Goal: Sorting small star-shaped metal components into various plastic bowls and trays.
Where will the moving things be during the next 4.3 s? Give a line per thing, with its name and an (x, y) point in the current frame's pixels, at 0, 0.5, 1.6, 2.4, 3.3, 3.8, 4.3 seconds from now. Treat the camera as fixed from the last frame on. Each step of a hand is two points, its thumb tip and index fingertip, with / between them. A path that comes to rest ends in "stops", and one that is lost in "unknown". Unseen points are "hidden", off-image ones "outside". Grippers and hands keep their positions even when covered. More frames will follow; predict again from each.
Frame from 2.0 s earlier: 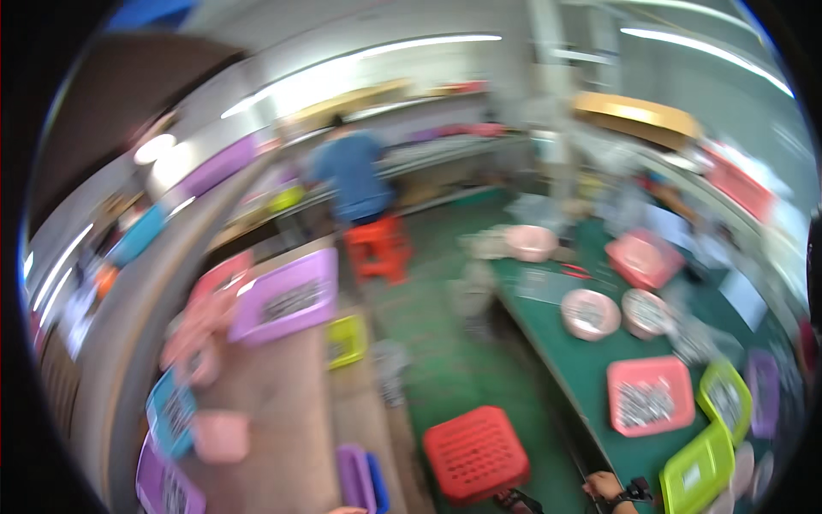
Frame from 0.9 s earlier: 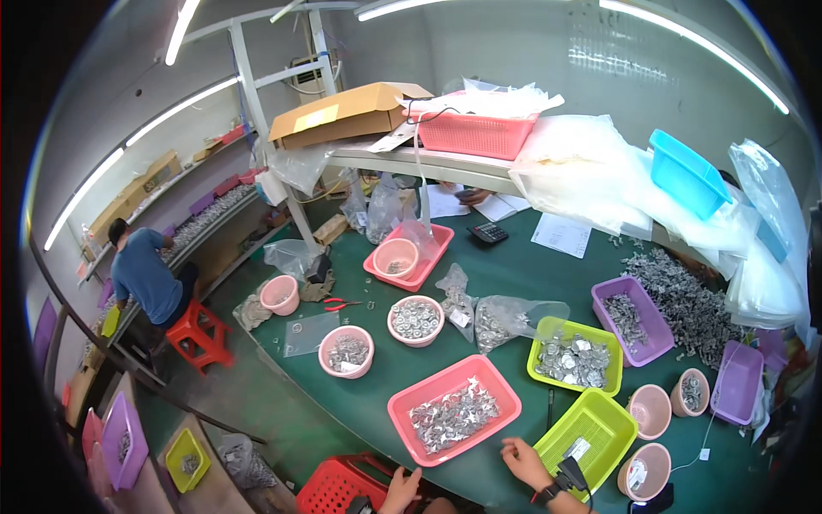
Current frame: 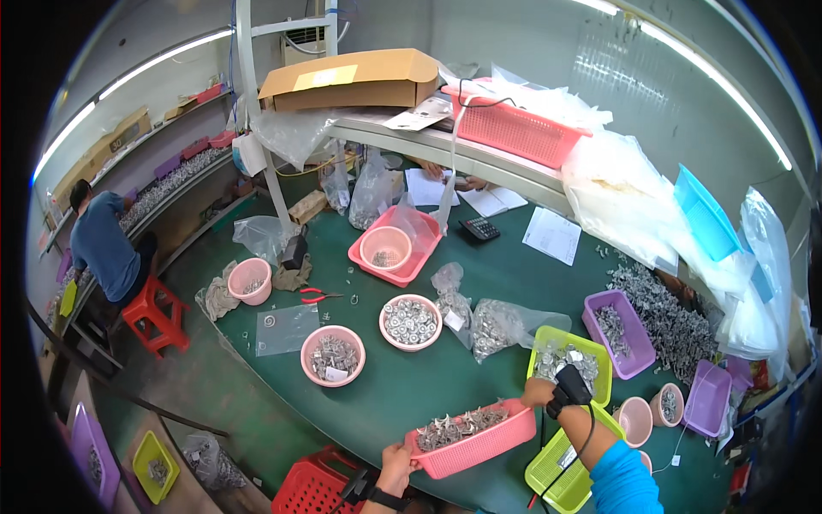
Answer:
pink rectangular plastic tray: (471, 438) (490, 447) outside hidden hidden hidden hidden
left hand: (409, 448)/(416, 446) (420, 439)/(424, 442) outside outside (375, 464)/(371, 466) (336, 430)/(337, 425) (343, 427)/(346, 420)
right hand: (521, 399)/(530, 397) (546, 416)/(548, 413) (468, 496)/(455, 484) (466, 508)/(458, 496) (451, 501)/(451, 490) outside (377, 460)/(379, 453)

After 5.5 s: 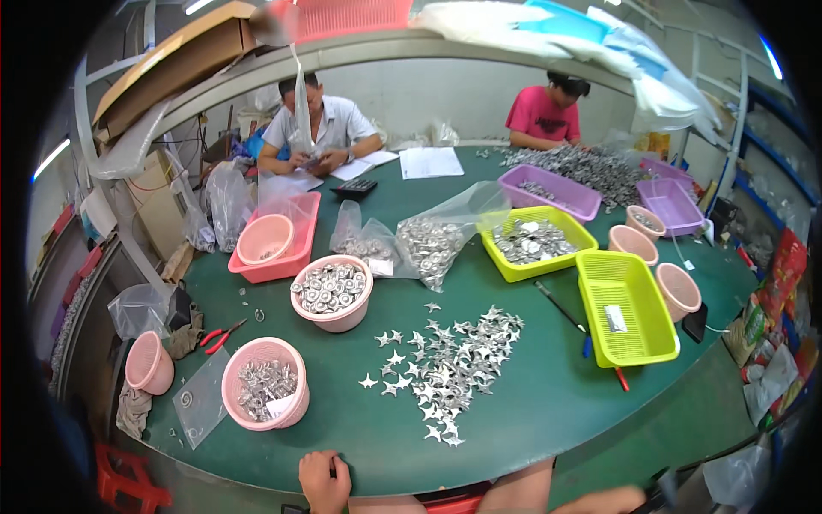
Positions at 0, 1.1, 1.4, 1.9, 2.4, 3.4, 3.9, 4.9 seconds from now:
lime green tray with white label: (625, 308) (536, 500) (461, 513) (449, 495) stops
silver star-shaped metal part: hidden hidden hidden hidden (426, 442) (415, 451) (415, 455) (435, 468)
left hand: (335, 462)/(337, 460) outside outside (437, 446)/(434, 430) (420, 445)/(419, 436) (417, 464)/(405, 447) (420, 471)/(410, 443) (440, 481)/(438, 462)
right hand: outside outside outside (457, 451)/(464, 436) (465, 467)/(464, 449) (463, 472)/(468, 454) (460, 474)/(463, 447) (469, 474)/(460, 456)

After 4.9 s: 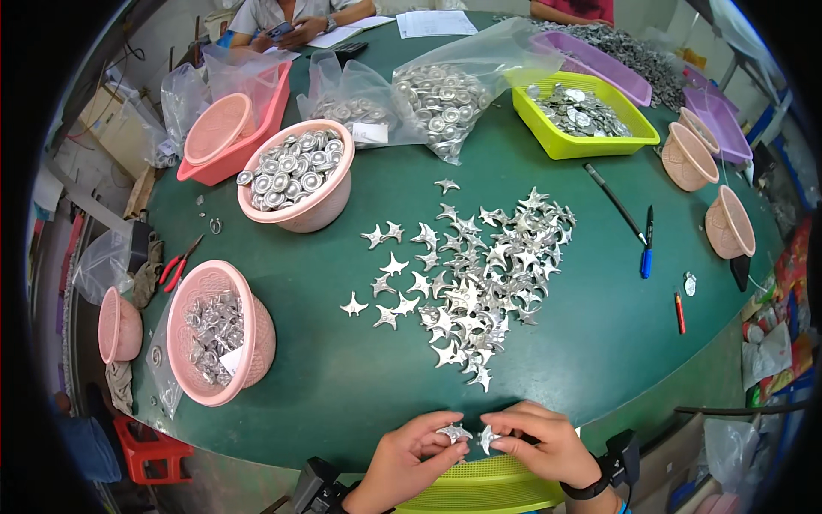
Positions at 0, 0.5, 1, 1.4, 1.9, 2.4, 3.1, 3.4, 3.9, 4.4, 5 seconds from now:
silver star-shaped metal part: (453, 433) (461, 439) (457, 439) (460, 440) (401, 421) (359, 408) stops
silver star-shaped metal part: (488, 438) (483, 441) (481, 441) (484, 440) (511, 402) (465, 426) (411, 428) (416, 434) (445, 444) (453, 460) hidden
silver star-shaped metal part: hidden hidden hidden hidden hidden hidden hidden (465, 395) (510, 399) (469, 409) (413, 419)
left hand: (459, 449)/(457, 420) (470, 454)/(465, 421) (468, 455)/(461, 421) (470, 457)/(462, 422) (413, 437)/(398, 413) (407, 443)/(394, 404) (426, 439)/(427, 394) (434, 453)/(428, 396) (441, 434)/(457, 413) (449, 436)/(466, 432) (447, 433)/(458, 433)
right hand: (498, 443)/(488, 418) (499, 442)/(491, 429) (501, 435)/(487, 425) (504, 432)/(496, 421) (521, 393)/(528, 383) (474, 435)/(477, 412) (468, 388)/(473, 360) (471, 410)/(478, 386) (501, 422)/(511, 393) (477, 431)/(473, 407) (493, 411)/(488, 403)

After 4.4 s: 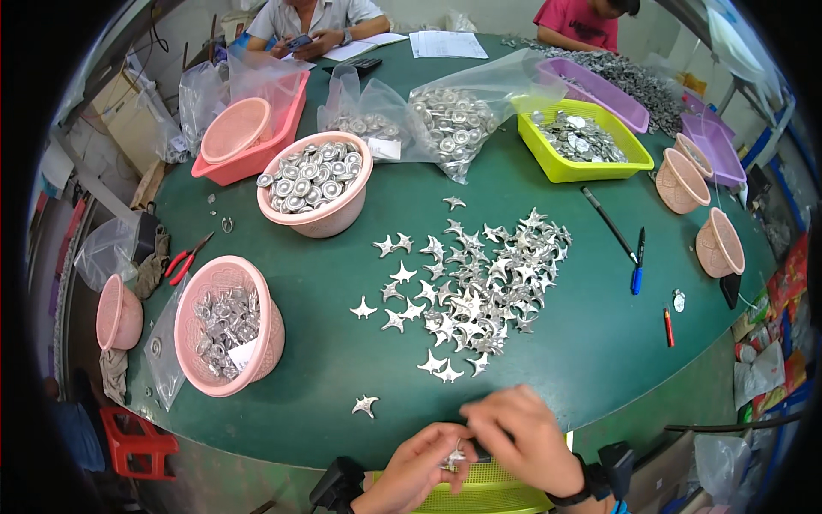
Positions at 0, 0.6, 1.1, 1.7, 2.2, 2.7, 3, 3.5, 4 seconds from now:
silver star-shaped metal part: (468, 411) (415, 418) (410, 426) (440, 444) (408, 475) hidden hidden hidden hidden
silver star-shaped metal part: (448, 373) (448, 373) (448, 373) (448, 373) (447, 381) (460, 447) (456, 452) hidden hidden
left hand: (449, 434)/(466, 431) (447, 432)/(458, 432) (367, 433)/(376, 433) (423, 446)/(436, 441) (417, 449)/(420, 448) (446, 455)/(449, 442) (449, 456)/(448, 448) (420, 438)/(451, 417) (416, 442)/(445, 418)
right hand: (477, 428)/(474, 405) (492, 412)/(487, 405) (422, 442)/(421, 419) (451, 459)/(458, 434) (456, 392)/(465, 365) (461, 457)/(459, 432) (467, 458)/(460, 440) (495, 436)/(488, 425) (509, 433)/(500, 426)

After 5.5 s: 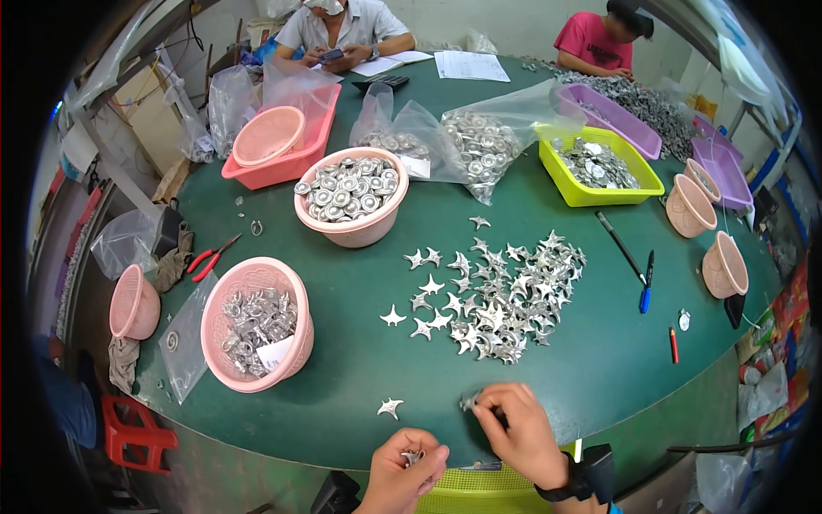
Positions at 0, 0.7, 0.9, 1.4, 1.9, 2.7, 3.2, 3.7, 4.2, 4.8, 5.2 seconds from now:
pile of silver star-shaped parts: (511, 296) (511, 296) (511, 296) (511, 296) (485, 319) (488, 311) stops
silver star-shaped metal part: (469, 402) (481, 453) (482, 454) hidden hidden hidden hidden hidden hidden hidden hidden
silver star-shaped metal part: hidden hidden hidden hidden hidden (470, 430) (480, 448) (479, 450) (477, 457) (482, 461) hidden
silver star-shaped metal part: hidden hidden hidden hidden hidden (520, 411) (514, 444) (501, 448) (501, 455) (508, 461) hidden
left hand: (438, 455)/(441, 439) (466, 450)/(472, 452) (466, 448)/(471, 453) (502, 498)/(505, 490) (480, 431)/(471, 410) (479, 444)/(465, 422) (483, 450)/(490, 432) (486, 463)/(492, 438) (492, 472)/(494, 445) (491, 463)/(493, 447) (475, 449)/(486, 448)
right hand: (479, 414)/(486, 409) (494, 452)/(484, 441) (498, 451)/(484, 445) (548, 352)/(550, 334) (531, 388)/(530, 365) (528, 424)/(541, 400) (517, 452)/(517, 431) (513, 459)/(518, 451) (517, 461)/(519, 452) (518, 467)/(526, 456) (522, 479)/(515, 467)

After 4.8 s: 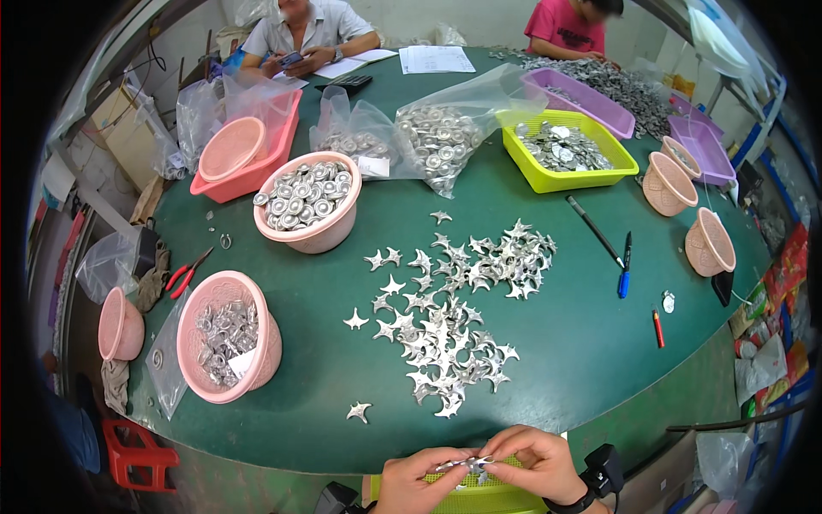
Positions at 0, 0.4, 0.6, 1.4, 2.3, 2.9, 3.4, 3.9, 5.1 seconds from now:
pink round basket with a few metal discs: (669, 184) (669, 184) (669, 184) (669, 184) (671, 182) (606, 335) (593, 343) (617, 328) (637, 300)
left hand: (463, 466)/(465, 450) (445, 453)/(459, 450) (475, 469)/(490, 454) (468, 449)/(473, 440) (478, 458)/(483, 451) (485, 452)/(490, 443) (479, 452)/(481, 443) (484, 489)/(493, 472) outside
right hand: (491, 470)/(497, 459) (499, 481)/(490, 469) (486, 486)/(473, 463) (691, 282)/(690, 282) (668, 219)/(667, 220) (616, 417)/(610, 403) (633, 332)/(648, 299) (652, 341)/(644, 344) (581, 434)/(579, 420)

